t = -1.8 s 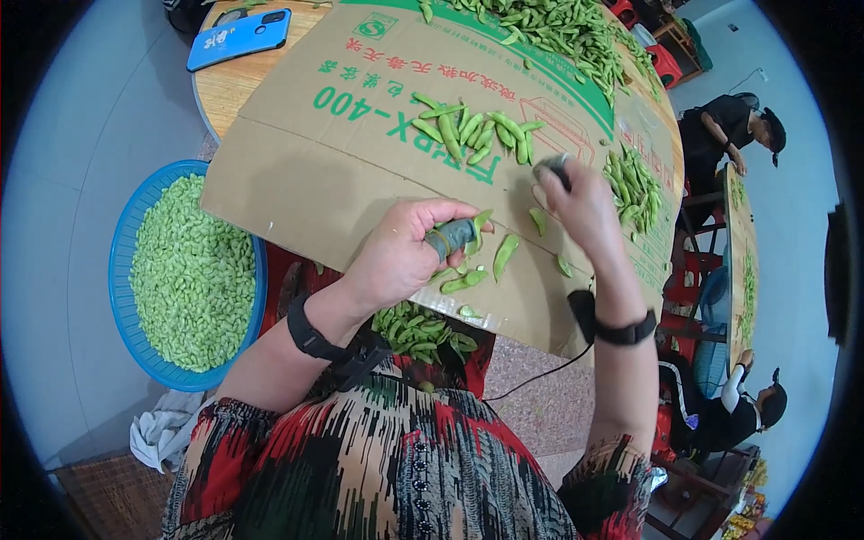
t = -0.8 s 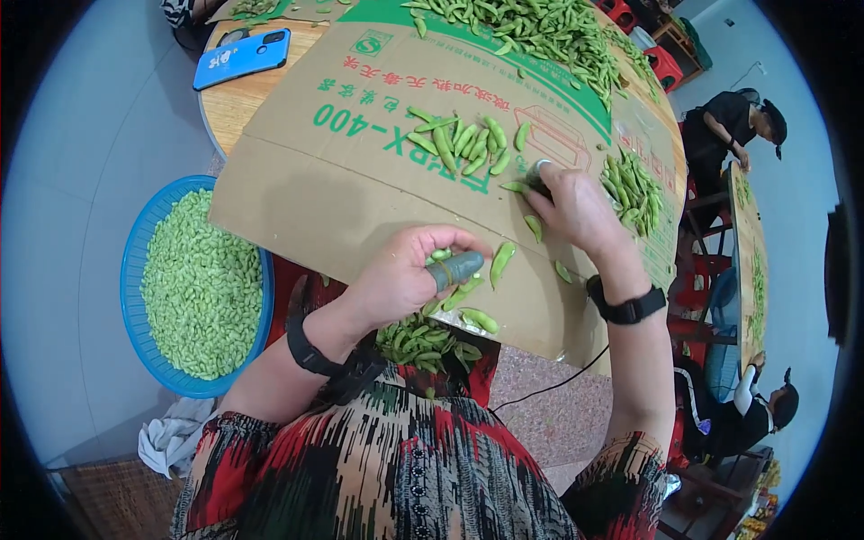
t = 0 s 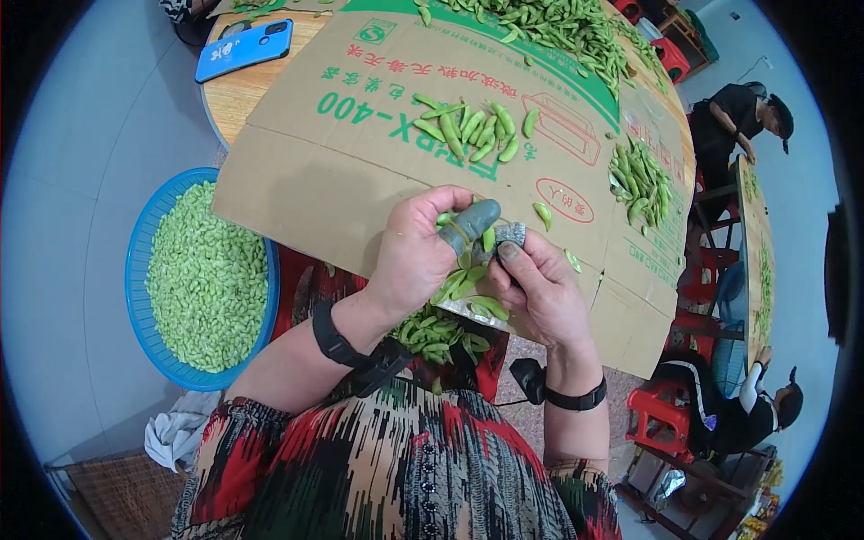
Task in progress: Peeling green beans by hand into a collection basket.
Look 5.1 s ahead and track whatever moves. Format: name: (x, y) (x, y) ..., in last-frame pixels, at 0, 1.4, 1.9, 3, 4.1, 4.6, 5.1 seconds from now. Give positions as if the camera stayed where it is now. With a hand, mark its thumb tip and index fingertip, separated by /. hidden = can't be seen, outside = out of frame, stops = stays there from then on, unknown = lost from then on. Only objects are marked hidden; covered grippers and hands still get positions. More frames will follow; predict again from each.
green bean pod: (509, 150) (509, 150) (511, 148) (497, 239) (473, 218) hidden hidden
green bean pod: (529, 123) (529, 123) (529, 123) (529, 123) (529, 123) (538, 119) (483, 204)
handful of shelled beans: (444, 219) hidden (413, 208) hidden hidden (425, 199) hidden
left hand: (487, 217)/(494, 207) (457, 241)/(472, 229) (431, 182)/(443, 185) (489, 230)/(499, 212) (457, 227)/(474, 207) (436, 176)/(450, 174) (474, 189)/(484, 176)
right hand: (509, 244)/(497, 258) (494, 228)/(514, 239) (512, 155)/(539, 159) (515, 239)/(513, 264) (493, 216)/(501, 218) (538, 131)/(559, 135) (510, 212)/(503, 222)

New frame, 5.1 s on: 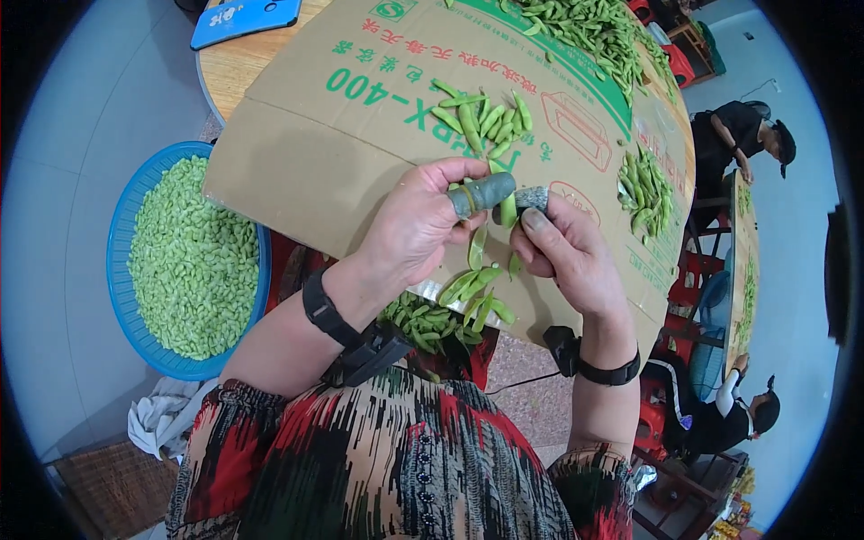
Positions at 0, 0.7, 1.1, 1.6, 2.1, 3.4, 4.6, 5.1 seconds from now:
green bean pod: (508, 209) (516, 240) (516, 213) (495, 214) (502, 199) hidden hidden hidden
green bean pod: (522, 112) (522, 112) (522, 112) (522, 112) (522, 112) (533, 149) (504, 204) (517, 220)
handful of shelled beans: hidden hidden hidden (480, 211) (468, 208) (453, 178) (476, 209) (489, 227)
left hand: (495, 189)/(502, 176) (498, 219)/(508, 207) (500, 206)/(504, 192) (520, 233)/(520, 206) (490, 213)/(494, 194) (493, 176)/(505, 169) (513, 226)/(517, 207) (512, 242)/(514, 190)
right hand: (528, 217)/(518, 225) (528, 236)/(510, 247) (533, 209)/(526, 227) (511, 221)/(518, 202) (533, 183)/(532, 189) (541, 173)/(557, 170) (525, 233)/(518, 241) (527, 219)/(521, 220)

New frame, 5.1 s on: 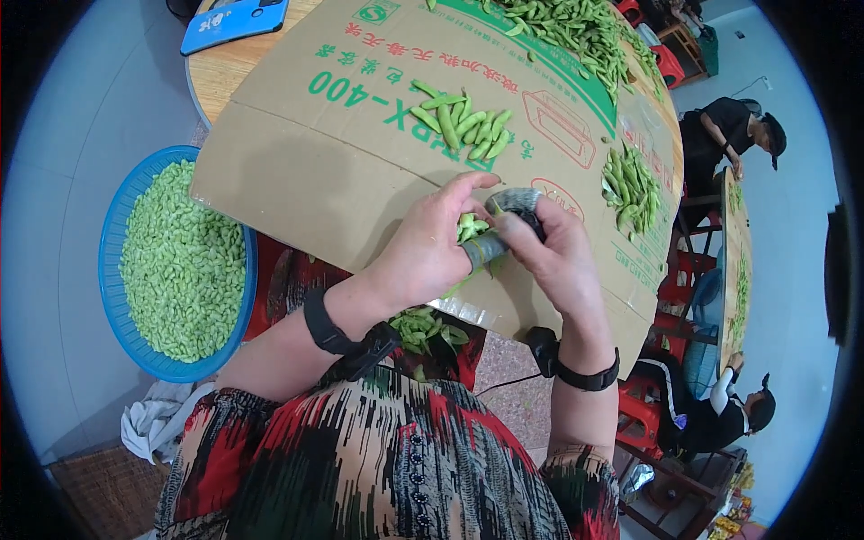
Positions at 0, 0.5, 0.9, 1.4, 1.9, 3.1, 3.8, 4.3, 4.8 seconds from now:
green bean pod: (494, 216) (503, 244) (512, 193) (466, 192) (480, 207) (495, 184) hidden hidden hidden
green bean pod: (498, 143) (498, 143) (498, 143) (498, 143) (498, 143) (498, 143) (501, 144) (495, 233) (497, 250)
handful of shelled beans: (470, 225) (453, 206) (450, 196) (433, 197) (447, 214) (433, 191) hidden hidden hidden
left hand: (493, 239)/(494, 187) (484, 219)/(495, 206) (479, 211)/(495, 183) (477, 208)/(482, 193) (493, 233)/(495, 222) (472, 199)/(484, 187) (134, 245)/(132, 213) (481, 209)/(493, 199) (493, 227)/(497, 213)
right hand: (507, 216)/(502, 217) (528, 219)/(518, 216) (541, 200)/(533, 198) (497, 232)/(483, 247) (503, 239)/(485, 241) (512, 222)/(513, 222) (517, 159)/(532, 149) (504, 245)/(496, 247) (513, 249)/(494, 257)

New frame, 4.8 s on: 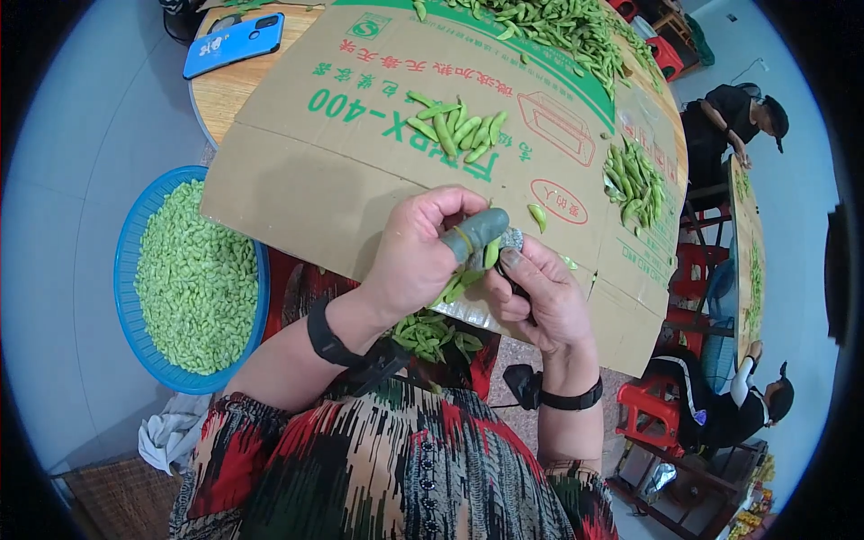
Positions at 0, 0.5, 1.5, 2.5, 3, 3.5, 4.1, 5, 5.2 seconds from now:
green bean pod: (491, 251) (489, 208) (447, 309) hidden hidden hidden hidden hidden hidden
green bean pod: (497, 127) (497, 127) (502, 130) (478, 212) (467, 206) (482, 223) (483, 224) (476, 239) (467, 344)
left hand: (490, 229)/(493, 215) (491, 223)/(489, 208) (458, 274)/(474, 259) (455, 204)/(480, 188) (464, 215)/(467, 196) (472, 216)/(481, 210) (477, 217)/(487, 206) (467, 224)/(479, 204) (435, 201)/(445, 181)
right hand: (512, 250)/(493, 259) (509, 226)/(507, 239) (521, 143)/(523, 123) (503, 213)/(490, 227) (498, 223)/(478, 237) (501, 229)/(488, 240) (510, 216)/(505, 221) (511, 205)/(510, 219) (494, 232)/(503, 247)

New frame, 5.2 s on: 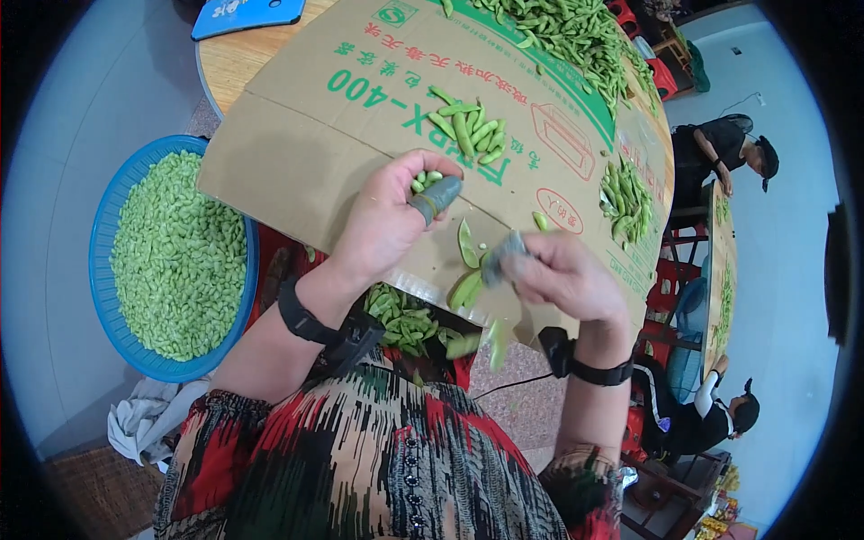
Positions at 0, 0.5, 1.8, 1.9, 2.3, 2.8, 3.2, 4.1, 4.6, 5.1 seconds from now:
green bean pod: hidden (523, 157) (505, 205) (512, 213) (521, 214) (509, 295) (497, 356) hidden hidden hidden
green bean pod: hidden hidden hidden hidden hidden hidden hidden (503, 219) (503, 244) (500, 230)
handful of shelled beans: (425, 181) (438, 187) (474, 209) (474, 209) (480, 220) hidden hidden hidden hidden (458, 208)
left hand: (453, 199)/(465, 180) (477, 192)/(487, 172) (510, 223)/(513, 210) (508, 219)/(518, 201) (498, 233)/(516, 187) (506, 247)/(531, 228) (470, 181)/(471, 170) (489, 202)/(494, 187) (487, 220)/(501, 208) (494, 223)/(496, 206)
right hand: (510, 237)/(514, 252) (533, 181)/(550, 185) (522, 226)/(514, 236) (520, 222)/(514, 230) (533, 216)/(528, 226) (539, 216)/(536, 219) (508, 196)/(520, 196) (525, 225)/(511, 244) (520, 234)/(504, 245) (513, 225)/(509, 243)

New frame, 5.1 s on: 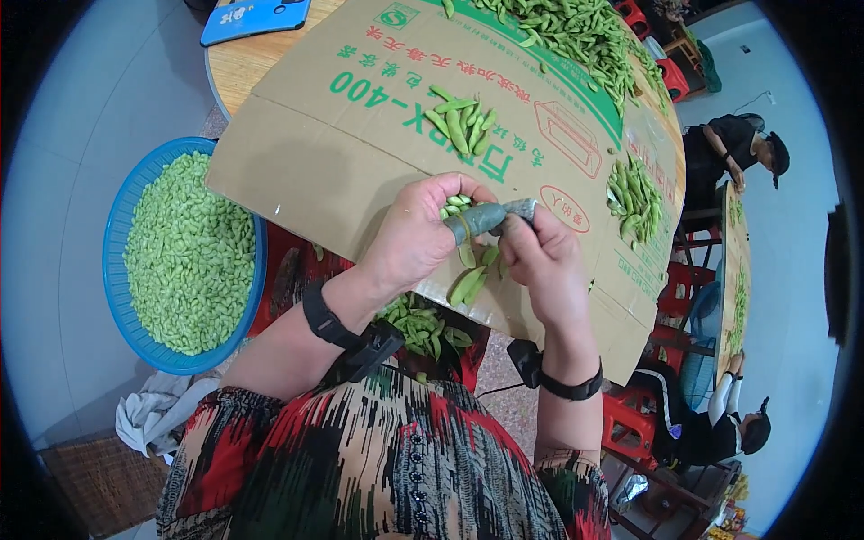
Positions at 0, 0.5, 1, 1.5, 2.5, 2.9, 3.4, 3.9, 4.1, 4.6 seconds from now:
green bean pod: (494, 225) (486, 250) (457, 274) stops
green bean pod: hidden hidden (483, 140) (488, 210) (474, 210) (475, 207) (483, 236) (466, 216) hidden hidden
green bean pod: hidden hidden hidden (468, 159) (468, 159) (474, 174) (477, 167) (477, 167) (473, 165) (483, 215)
handful of shelled beans: (455, 205) (458, 223) (442, 203) (438, 204) (430, 206) (438, 210) (435, 207) (416, 210) (447, 243) (448, 231)
left hand: (491, 219)/(493, 203) (471, 233)/(487, 226) (478, 212)/(487, 189) (472, 197)/(480, 191) (464, 219)/(477, 204) (469, 224)/(465, 194) (471, 219)/(482, 198) (454, 209)/(477, 197) (486, 263)/(504, 254) (470, 199)/(481, 185)
right hand: (511, 222)/(506, 239) (490, 152)/(513, 150) (494, 156)/(510, 159) (513, 224)/(509, 249) (501, 199)/(498, 198) (493, 168)/(504, 175) (502, 217)/(495, 221) (506, 221)/(503, 206) (495, 173)/(498, 157) (514, 215)/(500, 244)

